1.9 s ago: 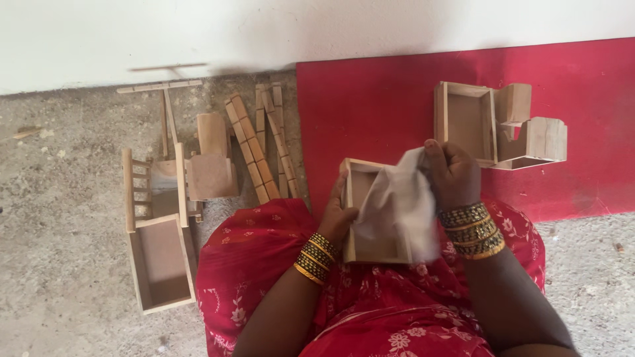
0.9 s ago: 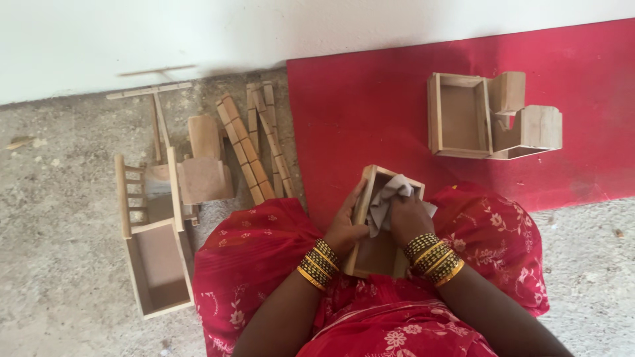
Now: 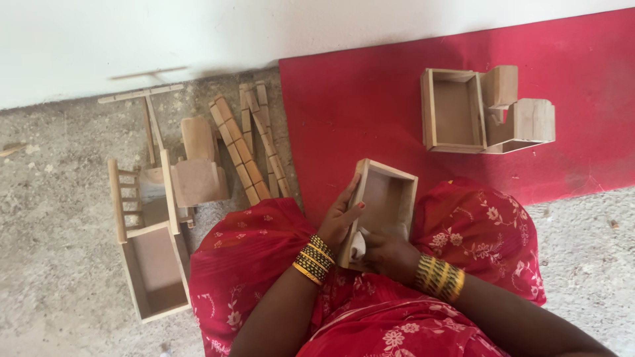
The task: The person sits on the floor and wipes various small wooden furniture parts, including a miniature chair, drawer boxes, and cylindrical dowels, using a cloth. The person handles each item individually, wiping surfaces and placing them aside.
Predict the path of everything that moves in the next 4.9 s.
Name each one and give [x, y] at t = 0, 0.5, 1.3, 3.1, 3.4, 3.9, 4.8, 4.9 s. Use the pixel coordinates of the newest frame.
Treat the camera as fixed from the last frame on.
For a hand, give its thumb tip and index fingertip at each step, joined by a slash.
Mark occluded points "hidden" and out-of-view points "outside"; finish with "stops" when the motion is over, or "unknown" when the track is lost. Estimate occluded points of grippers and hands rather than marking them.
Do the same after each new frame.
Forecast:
light grey cloth: [359, 244] [388, 196] [380, 223] [375, 167] [366, 171] [360, 182] [332, 184] [326, 176]
shallow wooden drawer box: [378, 215] [382, 220] [379, 218] [468, 99] stops
shallow wooden drawer box: [156, 271] [156, 271] [156, 271] [156, 271] [164, 266] [112, 280] [339, 170] [340, 170]
left hand: [363, 206]/[359, 175] [374, 214]/[363, 176] [369, 212]/[361, 180] [175, 226]/[163, 216] [200, 276]/[190, 273] [76, 324]/[113, 319] [294, 187]/[310, 184] [295, 187]/[310, 185]
right hand: [365, 266]/[360, 258] [390, 212]/[393, 193] [378, 243]/[389, 244] [379, 174]/[376, 162] [370, 182]/[367, 152] [362, 196]/[357, 168] [316, 203]/[315, 189] [318, 190]/[316, 174]

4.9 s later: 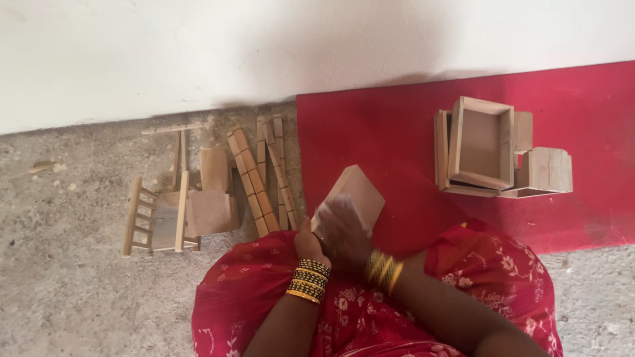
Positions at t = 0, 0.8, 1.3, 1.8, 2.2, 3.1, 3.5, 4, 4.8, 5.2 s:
light grey cloth: [335, 211] [331, 215] [416, 219] [436, 207] [375, 213] [378, 244] [412, 183] [459, 133] [427, 183] [597, 200]
shallow wooden drawer box: [350, 203] [355, 191] [366, 228] [373, 228] [381, 236] [374, 230] [422, 163] [476, 133] [473, 141] [473, 141]
left hand: [304, 217]/[319, 216] [312, 211]/[329, 227] [313, 221]/[321, 239] [340, 235]/[323, 187] [349, 238]/[335, 193] [345, 229]/[327, 190] [308, 214]/[291, 192] [188, 297]/[195, 294] [189, 297]/[224, 278] [179, 288]/[220, 264]
right hand: [327, 224]/[326, 209] [329, 211]/[330, 213] [406, 192]/[393, 190] [430, 190]/[423, 194] [370, 229]/[365, 214] [394, 250]/[383, 240] [419, 200]/[417, 192] [448, 146]/[459, 142] [430, 191]/[436, 189] [598, 213]/[611, 215]

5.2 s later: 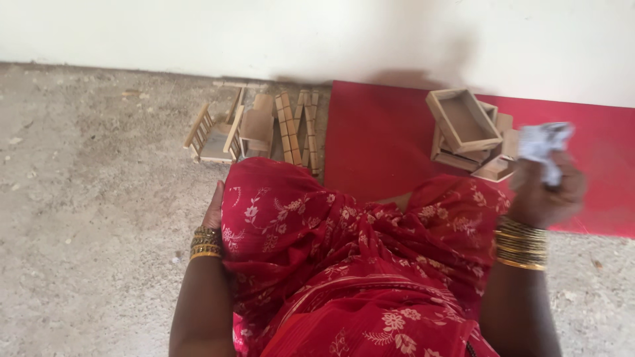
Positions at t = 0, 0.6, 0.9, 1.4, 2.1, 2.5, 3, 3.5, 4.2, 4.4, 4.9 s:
light grey cloth: [543, 146] outside outside outside [621, 195] [430, 96] [408, 155] [394, 162] [368, 171] [419, 146] [379, 169]
grooved wooden stick: [311, 132] [311, 132] [311, 132] [311, 132] [311, 132] [311, 132] [311, 132] [305, 133] [383, 139] [400, 164] [391, 148]
left hand: [218, 178]/[249, 179] [228, 172]/[251, 178] [230, 166]/[256, 162] [233, 160]/[232, 156] [363, 237]/[349, 246] [360, 220]/[360, 226] [331, 161]/[315, 157] [316, 179]/[299, 172] [364, 189]/[369, 194] [372, 211]/[372, 193] [367, 205]/[368, 192]
right hand: [544, 157]/[552, 157] outside outside outside [604, 168]/[614, 159] [436, 112]/[438, 102] [412, 154]/[415, 151] [397, 160]/[398, 157] [371, 165]/[372, 160] [419, 142]/[417, 145] [381, 165]/[375, 171]

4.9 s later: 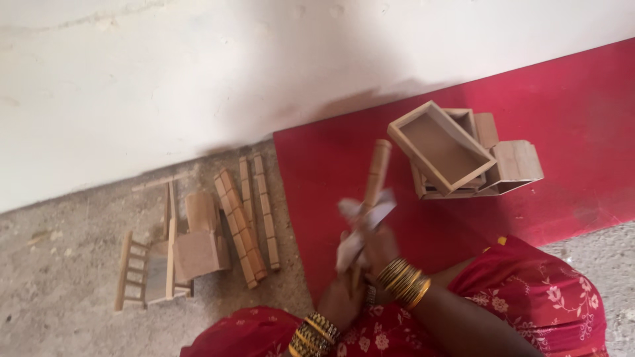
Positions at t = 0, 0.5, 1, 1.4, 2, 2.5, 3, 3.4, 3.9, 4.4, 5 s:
light grey cloth: [362, 220] [358, 237] [384, 216] [446, 176] [391, 191] [395, 183] [347, 221] [443, 179] [421, 173] [404, 190] [413, 183]
grooved wooden stick: [368, 208] [369, 198] [389, 218] [399, 244] [363, 187] [378, 180] [375, 194] stops
grooved wooden stick: [266, 211] [266, 211] [266, 211] [266, 211] [266, 211] [263, 206] [291, 211] [381, 240] [388, 218] [357, 249] [360, 179]
left hand: [364, 279]/[360, 259] [373, 277]/[364, 247] [368, 272]/[368, 246] [389, 292]/[375, 263] [336, 251]/[321, 239] [295, 250]/[273, 234] [323, 240]/[324, 245] [390, 283]/[378, 272] [397, 282]/[386, 255] [387, 285]/[375, 243] [319, 241]/[299, 233]
right hand: [363, 217]/[358, 222] [357, 231]/[352, 238] [386, 217]/[377, 212] [429, 185]/[430, 172] [376, 204]/[380, 203] [399, 187]/[400, 177] [355, 227]/[353, 232] [435, 167]/[409, 174] [419, 165]/[393, 181] [405, 181]/[388, 179] [391, 195]/[400, 172]

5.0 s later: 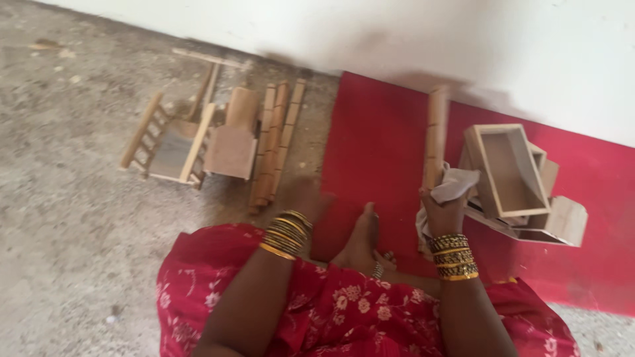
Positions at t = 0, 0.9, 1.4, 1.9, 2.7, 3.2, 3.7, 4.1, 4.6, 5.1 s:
light grey cloth: [449, 190] [416, 190] [380, 211] [425, 210] [409, 209] [445, 190] [421, 181] [380, 204] [399, 205] [414, 207]
grooved wooden stick: [434, 164] [476, 205] stops
orange-toned grooved wooden stick: [273, 144] [279, 140] [409, 184] [435, 189] [421, 182] [442, 165] [414, 189] [418, 164] stops
grooved wooden stick: [288, 136] [288, 136] [288, 136] [288, 136] [288, 136] [297, 137] [308, 149] [405, 172] [414, 186] [429, 192]
left hand: [333, 199]/[316, 182] [283, 175]/[267, 177] [358, 235]/[352, 210] [372, 256]/[364, 201] [378, 257]/[373, 208] [302, 186]/[285, 168] [310, 186]/[304, 181] [367, 229]/[360, 212] [367, 256]/[365, 220] [371, 266]/[361, 206]
right hand: [422, 191]/[441, 175] [414, 193]/[420, 183] [370, 203]/[368, 199] [411, 195]/[402, 185] [398, 198]/[396, 192] [433, 202]/[458, 177] [412, 187]/[423, 175] [379, 194]/[390, 177] [395, 193]/[387, 189] [423, 197]/[400, 199]

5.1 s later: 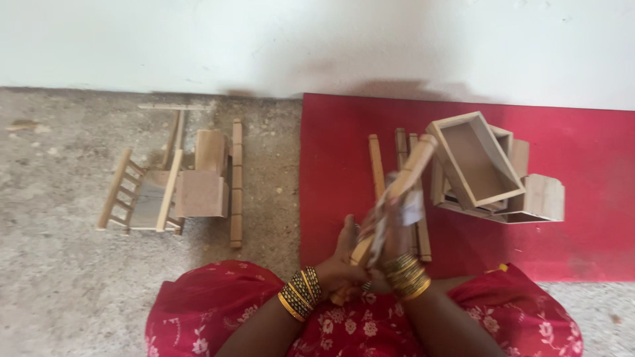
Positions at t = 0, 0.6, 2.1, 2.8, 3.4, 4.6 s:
light grey cloth: [399, 210] [409, 207] [392, 212] [390, 211] [399, 185] [400, 200]
grooved wooden stick: [395, 196] [399, 205] [397, 186] [392, 184] [392, 195] [370, 203]
grooved wooden stick: [237, 183] [237, 183] [237, 183] [237, 183] [237, 174] [386, 206]
left hand: [363, 278]/[346, 219] [362, 277]/[365, 235] [370, 280]/[346, 212] [367, 273]/[348, 214] [278, 216]/[248, 204] [372, 257]/[348, 218]
right hand: [404, 198]/[384, 205] [415, 194]/[396, 193] [394, 200]/[377, 206] [378, 207]/[366, 215] [401, 200]/[409, 185] [405, 188]/[387, 185]

